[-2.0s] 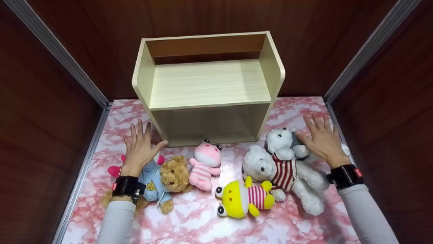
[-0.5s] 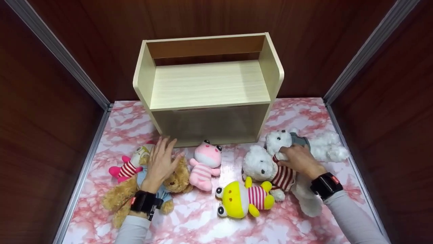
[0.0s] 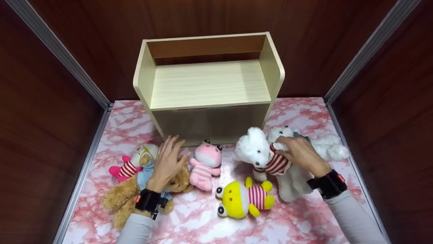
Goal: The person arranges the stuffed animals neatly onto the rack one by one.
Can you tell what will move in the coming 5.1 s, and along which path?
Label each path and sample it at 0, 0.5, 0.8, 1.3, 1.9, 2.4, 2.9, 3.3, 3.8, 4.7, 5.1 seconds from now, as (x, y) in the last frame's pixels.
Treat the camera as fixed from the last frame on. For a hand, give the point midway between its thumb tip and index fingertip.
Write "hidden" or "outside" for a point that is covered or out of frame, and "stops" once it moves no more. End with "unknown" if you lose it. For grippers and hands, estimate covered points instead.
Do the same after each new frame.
white teddy bear in red striped shirt: (274, 163) (261, 147) (255, 139) (247, 136) (231, 141) (229, 143) (226, 141) (227, 138) (229, 135) (231, 121) (232, 119)
left hand: (190, 145) (206, 146) (217, 145) (227, 141) (232, 142) (230, 145) (228, 142) (227, 139) (223, 137) (218, 149) (218, 154)
right hand: (279, 145) (273, 133) (275, 127) (272, 125) (256, 126) (250, 131) (249, 132) (239, 138) (239, 133) (244, 115) (243, 114)

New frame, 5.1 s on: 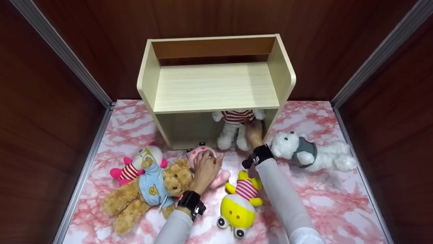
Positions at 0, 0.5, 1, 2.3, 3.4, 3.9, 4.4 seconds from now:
right hand: (249, 117) (250, 111) (249, 114) (261, 128) (305, 126) (310, 127) (308, 132)

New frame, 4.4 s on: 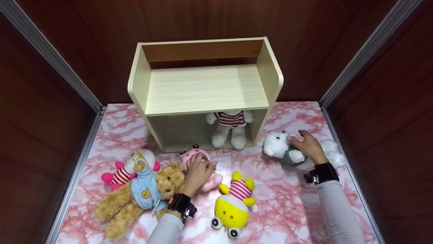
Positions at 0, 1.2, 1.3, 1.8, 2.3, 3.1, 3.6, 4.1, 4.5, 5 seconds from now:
white teddy bear in green sweater: (296, 150) (297, 153) (297, 153) (296, 155) (294, 155) (280, 155) (263, 157) (251, 152) (244, 149) (237, 152)
left hand: (216, 163) (217, 163) (216, 163) (216, 163) (218, 159) (230, 149) (242, 151) (240, 146) (235, 143) (223, 140)
right hand: (297, 132) (286, 143) (286, 143) (288, 144) (291, 142) (282, 143) (267, 146) (258, 143) (254, 141) (249, 142)

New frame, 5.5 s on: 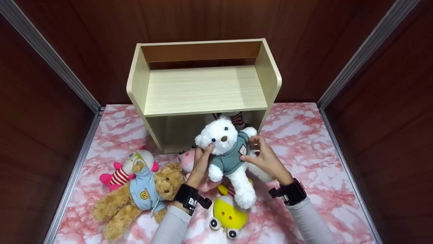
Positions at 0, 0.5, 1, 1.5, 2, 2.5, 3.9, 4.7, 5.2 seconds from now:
white teddy bear in green sweater: (231, 155) (225, 155) (221, 149) (219, 141) (211, 139) (200, 134) (198, 124) (205, 125) (203, 125)
left hand: (215, 141) (204, 137) (199, 133) (205, 149) (211, 142) (199, 136) (193, 118) (203, 128) (200, 124)
right hand: (249, 147) (239, 150) (233, 146) (229, 139) (221, 137) (221, 134) (227, 137) stops

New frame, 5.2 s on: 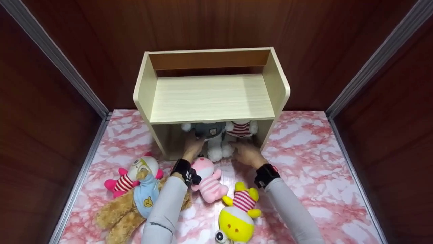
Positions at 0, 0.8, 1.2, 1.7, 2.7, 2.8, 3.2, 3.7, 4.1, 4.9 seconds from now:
brown teddy bear in blue hoodie: (145, 200) (145, 200) (145, 200) (145, 200) (145, 200) (145, 200) (152, 202) (154, 202) (162, 196) (187, 181)
left hand: (205, 132) (203, 139) (199, 139) (195, 144) (186, 160) (187, 165) (185, 179) (183, 176) (183, 165) (198, 143)
right hand: (235, 146) (240, 146) (242, 146) (250, 148) (257, 150) (257, 150) (257, 150) (257, 151) (254, 152) (227, 151)

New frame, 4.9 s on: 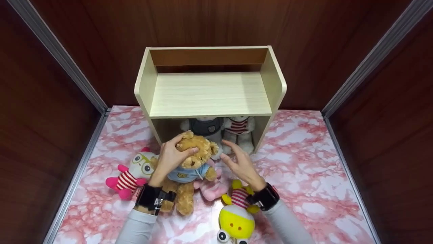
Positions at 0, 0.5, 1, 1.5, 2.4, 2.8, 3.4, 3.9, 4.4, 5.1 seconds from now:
brown teddy bear in blue hoodie: (186, 173) (183, 174) (180, 175) (175, 172) (175, 168) (175, 169) (175, 164) (180, 148) (184, 135) (183, 129)
left hand: (197, 138) (195, 139) (184, 143) (155, 157) (178, 163) (178, 164) (178, 159) (182, 144) (184, 130) (179, 121)
right hand: (225, 146) (205, 151) (200, 152) (201, 148) (205, 144) (205, 145) (206, 149) (208, 149) (205, 143) (203, 144)

